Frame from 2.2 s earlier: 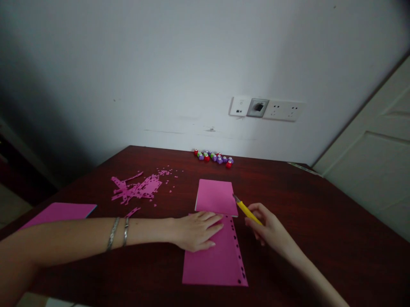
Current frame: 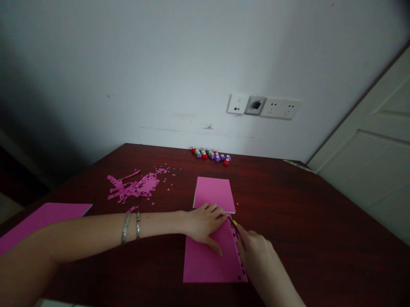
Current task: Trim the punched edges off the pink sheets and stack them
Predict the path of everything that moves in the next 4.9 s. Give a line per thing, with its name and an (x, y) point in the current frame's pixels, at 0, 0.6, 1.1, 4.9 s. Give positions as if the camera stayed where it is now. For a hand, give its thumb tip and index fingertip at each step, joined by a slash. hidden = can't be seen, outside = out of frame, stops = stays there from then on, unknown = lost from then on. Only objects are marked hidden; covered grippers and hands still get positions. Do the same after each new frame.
yellow utility knife: (236, 226) (236, 230) (238, 235) hidden
pink sheet with punched edges: (213, 248) (213, 249) (213, 248) (210, 264)
left hand: (224, 255)/(230, 217) (224, 254)/(230, 218) (224, 255)/(230, 217) (226, 252)/(217, 224)
right hand: (242, 238)/(234, 230) (245, 246)/(235, 235) (252, 257)/(236, 237) unknown

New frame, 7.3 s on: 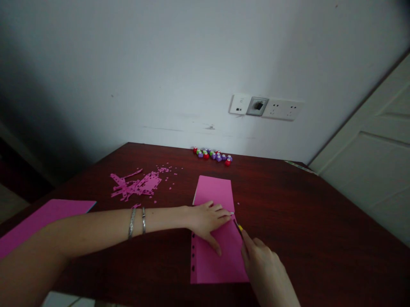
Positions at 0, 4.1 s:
yellow utility knife: (240, 229) (266, 257)
pink sheet with punched edges: (218, 249) (221, 230)
left hand: (223, 254)/(235, 220) (208, 203)/(206, 210)
right hand: (251, 246)/(241, 232) (266, 266)/(260, 244)

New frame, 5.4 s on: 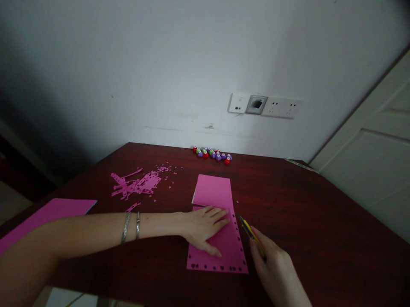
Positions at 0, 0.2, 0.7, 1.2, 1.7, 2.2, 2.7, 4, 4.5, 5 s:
yellow utility knife: (253, 236) (243, 226) (239, 220) (237, 219) (236, 220) (237, 223) (238, 230) hidden hidden (287, 255)
left hand: (222, 261)/(230, 221) (221, 261)/(232, 217) (220, 261)/(231, 218) (221, 260)/(231, 218) (220, 258)/(230, 219) (220, 258)/(228, 221) (221, 259)/(228, 222) (222, 262)/(232, 219) (221, 261)/(232, 219) (236, 249)/(238, 217)
right hand: (256, 241)/(245, 226) (249, 232)/(238, 219) (246, 230)/(238, 220) (244, 230)/(237, 218) (244, 232)/(236, 221) (245, 237)/(237, 223) (248, 250)/(238, 235) unknown

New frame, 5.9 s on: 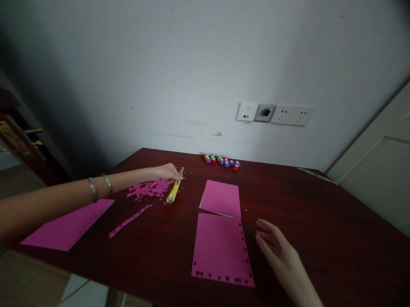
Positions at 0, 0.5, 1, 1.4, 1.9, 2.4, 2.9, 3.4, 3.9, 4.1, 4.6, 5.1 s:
yellow utility knife: (176, 187) (146, 194) (142, 192) stops
pink sheet with punched edges: (221, 247) (221, 247) (221, 247) (222, 246) (220, 246) (219, 238) (216, 236) (217, 232) (218, 230) (218, 231) (219, 230) (222, 237)
left hand: (185, 179)/(177, 183) (156, 192)/(149, 188) (165, 184)/(161, 182) (210, 233)/(208, 216) (208, 233)/(208, 211) (236, 212)/(232, 212) (236, 215)/(234, 215) (238, 212)/(237, 214) (239, 213)/(238, 214) (239, 212)/(239, 214) (238, 208)/(237, 209) (239, 216)/(230, 212)
right hand: (259, 235)/(258, 223) (254, 236)/(248, 229) (245, 222)/(241, 221) (239, 220)/(239, 218) (240, 220)/(240, 220) (238, 201)/(237, 208) (235, 205)/(238, 217) (237, 204)/(239, 216) (238, 205)/(239, 216) (239, 206)/(239, 216) (244, 200)/(242, 213) (240, 203)/(241, 216)

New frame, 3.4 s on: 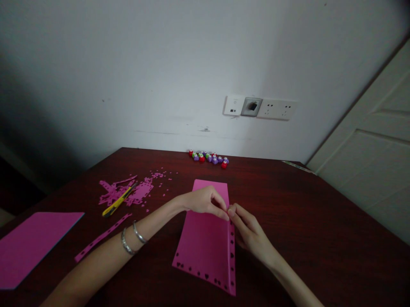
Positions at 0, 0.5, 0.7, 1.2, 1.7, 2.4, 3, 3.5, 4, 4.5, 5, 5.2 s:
pink sheet with punched edges: (206, 246) (207, 244) (208, 244) (209, 242) (212, 251) (214, 250) (214, 245) (220, 251) (218, 255) (217, 258) (218, 245) (220, 247)
left hand: (228, 220)/(228, 221) (230, 221)/(229, 221) (230, 221)/(230, 221) (229, 215)/(227, 215) (230, 226)/(220, 220) (232, 224)/(218, 220) (230, 219)/(215, 215) (231, 226)/(225, 225) (230, 228)/(225, 227) (231, 226)/(228, 228) (226, 219)/(225, 219) (228, 219)/(228, 218)
right hand: (228, 211)/(230, 224) (229, 212)/(230, 223) (229, 212)/(231, 223) (235, 205)/(233, 219) (230, 209)/(232, 223) (228, 212)/(231, 225) (231, 207)/(230, 223) (229, 211)/(232, 225) stops

